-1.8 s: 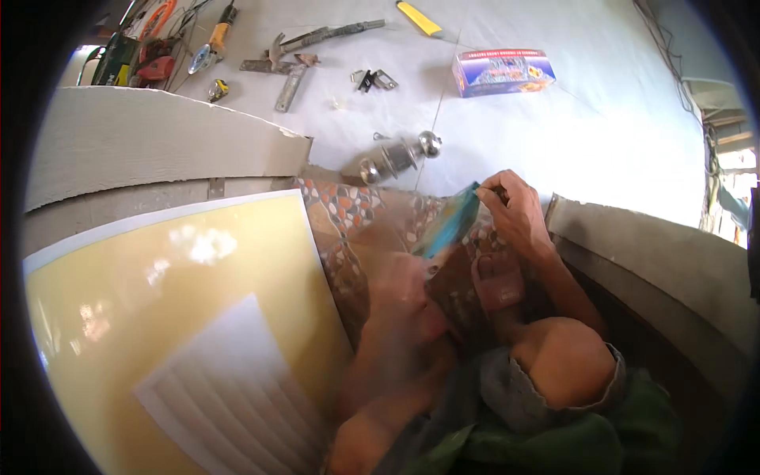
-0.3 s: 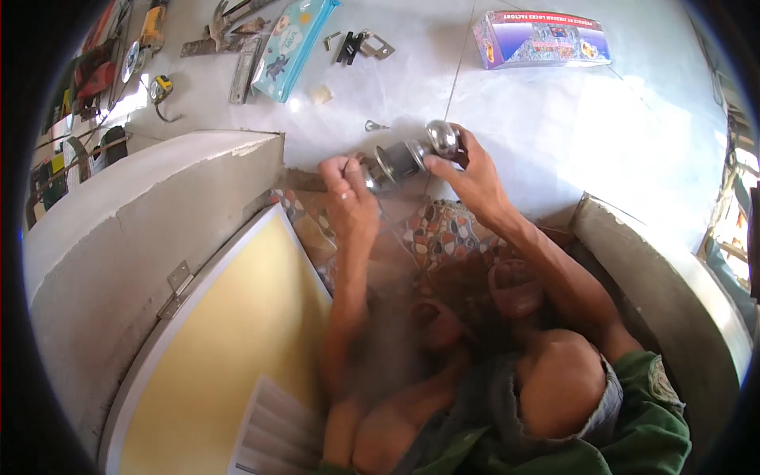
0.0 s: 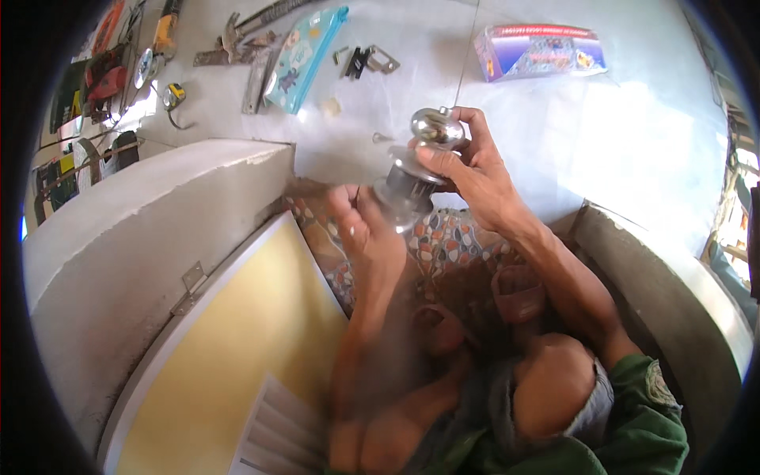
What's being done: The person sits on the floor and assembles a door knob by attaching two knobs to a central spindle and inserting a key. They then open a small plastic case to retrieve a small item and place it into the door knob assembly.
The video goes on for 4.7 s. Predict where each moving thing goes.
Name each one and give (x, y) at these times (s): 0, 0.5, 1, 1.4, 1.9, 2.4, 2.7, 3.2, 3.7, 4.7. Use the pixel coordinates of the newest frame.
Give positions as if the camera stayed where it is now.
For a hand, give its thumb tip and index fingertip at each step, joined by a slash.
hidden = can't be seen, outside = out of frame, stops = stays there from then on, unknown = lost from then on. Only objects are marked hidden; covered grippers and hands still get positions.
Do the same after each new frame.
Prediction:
door lock body with spindle: (410, 184) (479, 455) (446, 429) (442, 416) (428, 421) (430, 425) (443, 416) (443, 415) (442, 418) (419, 416)
detachable chrome knob: (436, 128) (490, 437) (421, 396) (424, 376) (408, 384) (399, 400) (417, 390) (421, 382) (425, 384) (392, 373)
round chrome cover plate: (418, 165) (474, 451) (444, 422) (441, 407) (423, 408) (423, 418) (439, 410) (443, 408) (443, 414) (407, 407)
flat pointed metal release key: hidden hidden outside (421, 442) (399, 443) (400, 452) (421, 455) hidden hidden hidden
left hand: (366, 189)/(364, 192) outside (404, 425)/(396, 416) (399, 407)/(387, 403) (364, 402)/(360, 393) (376, 419)/(369, 410) (400, 421)/(388, 412) (407, 417)/(391, 413) (399, 406)/(396, 408) (341, 443)/(329, 436)
right hand: (421, 151)/(438, 121) (461, 424)/(427, 316) (454, 382)/(400, 335) (433, 370)/(409, 323) (415, 374)/(400, 325) (412, 376)/(384, 359) (435, 354)/(396, 351) (431, 376)/(396, 329) (427, 378)/(396, 335) (407, 367)/(380, 319)

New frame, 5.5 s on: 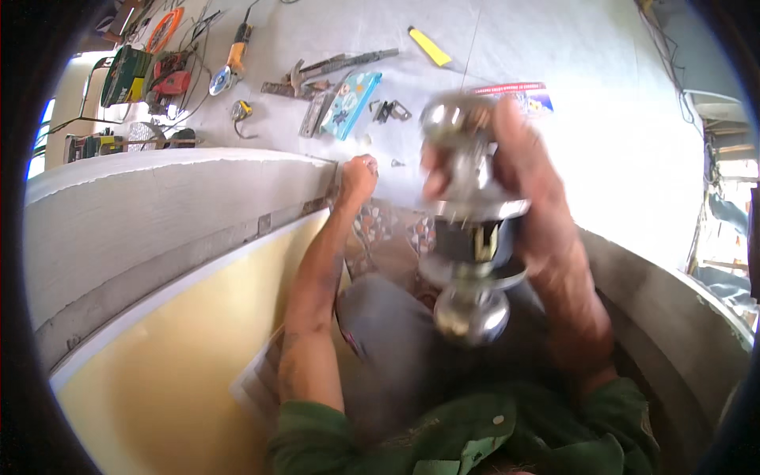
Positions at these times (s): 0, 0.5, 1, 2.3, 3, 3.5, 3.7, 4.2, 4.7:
door lock body with spindle: (473, 241) (444, 194) (473, 227) (463, 238) (462, 214) (446, 227) (446, 224) (443, 228) (445, 236)
detachable chrome knob: (458, 122) (449, 154) (475, 188) (462, 205) (475, 169) (457, 186) (457, 181) (455, 184) (485, 162)
round chrome cover plate: (474, 205) (446, 179) (473, 213) (463, 225) (467, 198) (449, 212) (450, 209) (448, 213) (451, 222)
left hand: (372, 165)/(375, 167) (406, 191)/(408, 185) (388, 168)/(394, 161) (385, 168)/(387, 166) (484, 225)/(460, 201) (466, 238)/(444, 221) (466, 237)/(444, 221) (465, 240)/(443, 221) (463, 247)/(441, 227)
right hand: (512, 95)/(428, 127) (464, 147)/(442, 158) (482, 182)/(463, 196) (468, 195)/(457, 212) (487, 167)/(467, 170) (469, 178)/(449, 183) (467, 175)/(447, 179) (451, 174)/(442, 181) (486, 150)/(474, 150)

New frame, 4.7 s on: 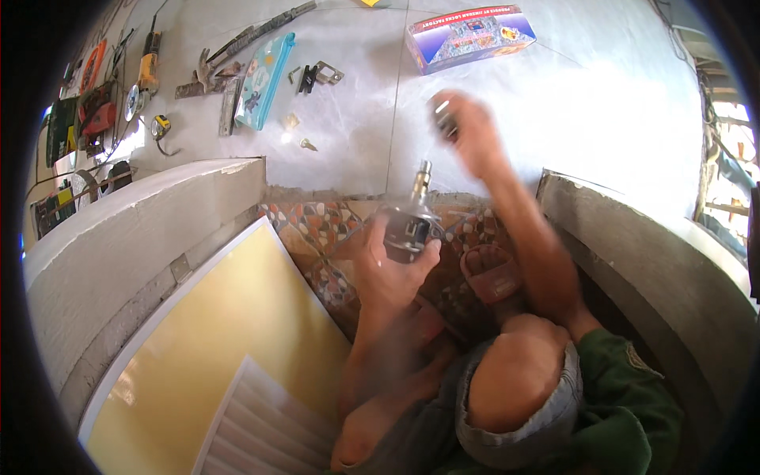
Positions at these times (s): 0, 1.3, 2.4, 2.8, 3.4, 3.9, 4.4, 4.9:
door lock body with spindle: (408, 232) (382, 215) (354, 260) (376, 243) (370, 254) (385, 258) (360, 272) (351, 276)
detachable chrome knob: (446, 120) (416, 135) stops
round chrome cover plate: (413, 211) (385, 192) (355, 231) (380, 215) (373, 224) (395, 232) (367, 242) (354, 242)
left hand: (435, 243)/(402, 220) (417, 224)/(378, 199) (391, 279)/(329, 244) (407, 265)/(351, 235) (398, 279)/(342, 247) (414, 285)/(357, 247) (393, 302)/(335, 260) (385, 305)/(326, 265)
right hand: (446, 103)/(429, 106) (412, 160)/(379, 172) (412, 202)/(402, 178) (421, 191)/(369, 163) (373, 222)/(355, 162) (407, 234)/(369, 179) (418, 197)/(418, 134) (418, 241)/(418, 150)

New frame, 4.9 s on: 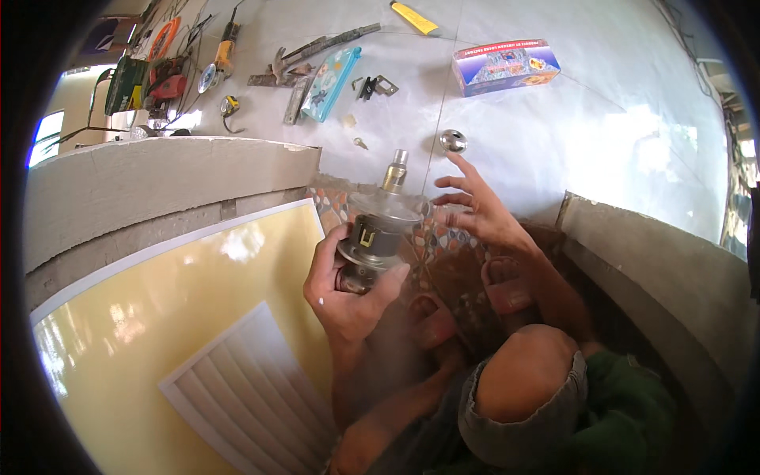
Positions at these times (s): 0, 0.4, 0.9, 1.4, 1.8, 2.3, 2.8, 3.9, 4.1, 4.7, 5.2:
door lock body with spindle: (376, 236) (378, 235) (381, 236) (401, 235) (401, 237) (390, 237) (394, 233) (389, 237) (387, 238) (390, 244) (400, 244)
round chrome cover plate: (385, 208) (388, 206) (393, 203) (418, 193) (444, 156) (440, 175) (436, 186) (464, 169) (462, 169) (451, 200) (442, 213)
round metal mounting plate: hidden hidden hidden hidden (410, 217) (400, 214) (408, 204) (455, 155) (459, 162) (450, 205) (441, 217)
left hand: (401, 266)/(357, 225) (406, 267)/(360, 224) (408, 265)/(362, 225) (421, 262)/(379, 225) (425, 264)/(383, 226) (415, 264)/(373, 227) (417, 259)/(377, 223) (415, 264)/(370, 230) (415, 266)/(368, 231) (414, 273)/(370, 234) (420, 274)/(377, 231)
right hand: (440, 229)/(452, 156) (440, 204)/(456, 157) (444, 209)/(446, 164) (440, 190)/(391, 172) (465, 129)/(409, 139) (462, 141)/(413, 144) (424, 219)/(399, 159) (486, 134)/(443, 121) (486, 139)/(445, 128) (459, 177)/(435, 181) (427, 221)/(404, 205)

